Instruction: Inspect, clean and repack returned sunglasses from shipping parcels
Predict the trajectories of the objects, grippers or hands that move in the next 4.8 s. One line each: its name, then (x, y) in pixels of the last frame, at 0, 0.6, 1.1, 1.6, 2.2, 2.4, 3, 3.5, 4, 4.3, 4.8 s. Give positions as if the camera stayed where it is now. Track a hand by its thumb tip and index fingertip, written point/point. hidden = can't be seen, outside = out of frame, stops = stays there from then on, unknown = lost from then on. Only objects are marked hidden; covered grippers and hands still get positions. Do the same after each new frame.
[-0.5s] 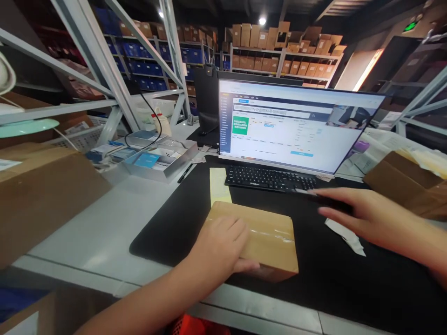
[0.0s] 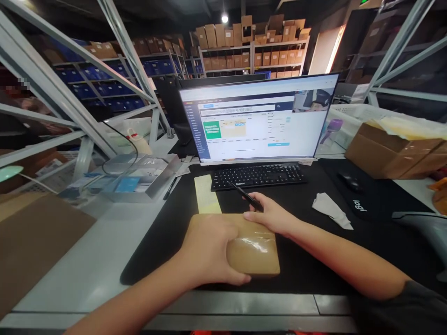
small brown cardboard shipping box: (236, 246) (233, 251) (237, 252) (228, 249) (230, 249) (231, 251) (231, 249) (230, 249) (204, 229) (192, 220) (189, 214)
black utility knife: (249, 198) (258, 197) (258, 190) (297, 243) (300, 241) (299, 244) (319, 214) (298, 230) (307, 206) (274, 225) (190, 261)
translucent plastic bag with white padding: hidden (235, 246) (235, 246) (235, 246) (235, 246) (235, 246) (235, 246) (235, 246) (206, 221) (185, 211) (177, 208)
left hand: (249, 276)/(230, 249) (220, 268)/(222, 281) (230, 251)/(218, 264) (238, 227)/(237, 210) (242, 227)/(236, 215) (242, 226)/(237, 215) (242, 227)/(239, 211) (239, 223)/(236, 213) (195, 206)/(194, 180) (172, 209)/(155, 201) (167, 205)/(161, 217)
right hand: (243, 216)/(245, 202) (248, 210)/(248, 202) (260, 195)/(254, 197) (317, 246)/(298, 235) (327, 252)/(305, 237) (341, 260)/(310, 238) (335, 229)/(325, 218) (314, 231)/(300, 220) (324, 216)/(313, 202) (294, 230)/(278, 216) (214, 258)/(205, 244)

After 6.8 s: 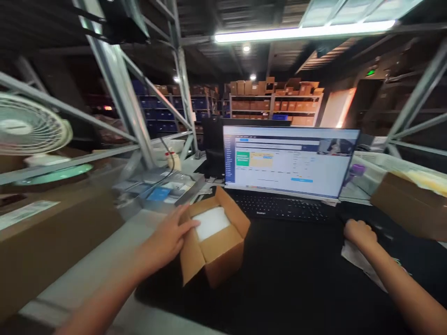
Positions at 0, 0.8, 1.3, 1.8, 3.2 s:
small brown cardboard shipping box: (215, 237) (204, 239) (213, 241) (215, 240) (262, 245)
left hand: (176, 235)/(195, 223) (180, 238)/(196, 206) (192, 230)/(192, 198) (194, 231)/(194, 215) (218, 239)/(211, 208)
right hand: (342, 223)/(343, 225) (230, 229)/(227, 237) (232, 278)/(236, 220) (225, 272)/(229, 226) unknown

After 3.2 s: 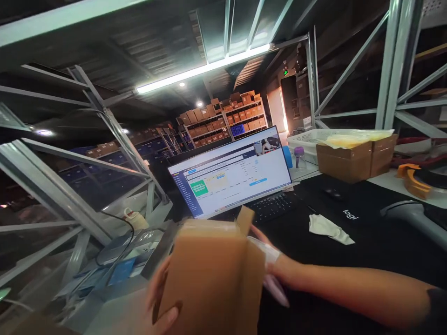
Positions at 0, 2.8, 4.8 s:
small brown cardboard shipping box: (210, 279) outside outside
translucent plastic bag with white padding: hidden (249, 233) (174, 305)
left hand: (170, 296)/(170, 260) (243, 275)/(214, 228) (146, 316)/(142, 299)

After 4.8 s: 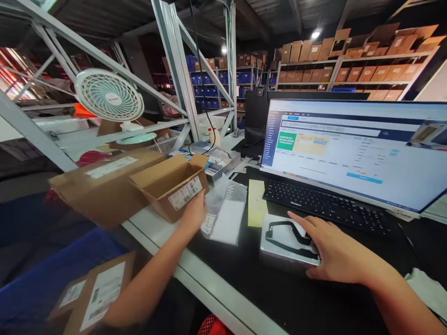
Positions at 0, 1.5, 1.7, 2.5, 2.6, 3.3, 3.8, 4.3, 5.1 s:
silver box sleeve with sunglasses print: (290, 242) (328, 247) (300, 236) (300, 255) (309, 271) (311, 277) (286, 231) (259, 213) (276, 210)
silver inner box tray: hidden hidden hidden (369, 282) (370, 281) (375, 272) (378, 267) (362, 248) (344, 280)
right hand: (311, 270)/(289, 213) (339, 255)/(321, 200) (317, 261)/(302, 206) (379, 250)/(343, 254) (378, 257)/(340, 255) outside/(370, 248) (399, 306)/(389, 245) (402, 289)/(399, 242) unknown

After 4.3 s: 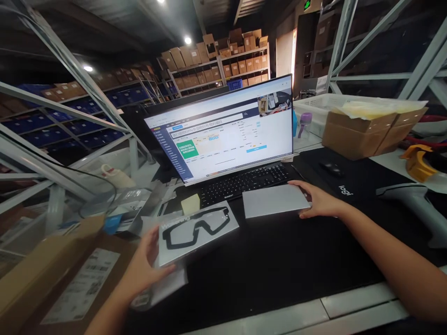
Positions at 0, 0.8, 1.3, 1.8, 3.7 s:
silver box sleeve with sunglasses print: (197, 233) (192, 228) (192, 218) stops
silver inner box tray: (275, 202) (276, 234) (276, 261) (277, 275) (262, 206)
left hand: (174, 259)/(161, 224) (194, 251)/(163, 212) (186, 224)/(180, 185) (252, 302)/(239, 301) (257, 225)/(249, 227)

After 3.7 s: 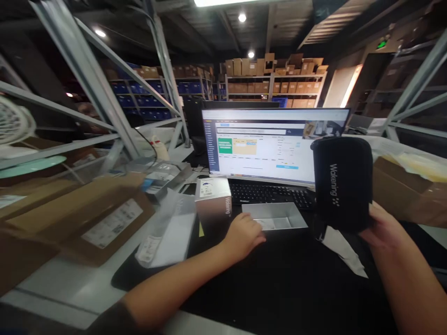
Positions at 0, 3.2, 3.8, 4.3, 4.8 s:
silver inner box tray: (275, 223) (270, 211) stops
black zippered sunglasses case: (342, 184) (253, 276) (263, 265) stops
grey pouch with blue drawstring: hidden (254, 259) (315, 223) (316, 223) (330, 214)
small clear accessory packet: hidden hidden (260, 258) (272, 275) (274, 207)
left hand: (266, 239)/(258, 238) (274, 318)/(265, 276) (259, 299)/(259, 316) (250, 266)/(254, 270) (248, 209)/(253, 215)
right hand: (355, 198)/(339, 195) (269, 275)/(257, 243) (304, 223)/(304, 209) (306, 226)/(311, 215) (316, 213)/(322, 202)

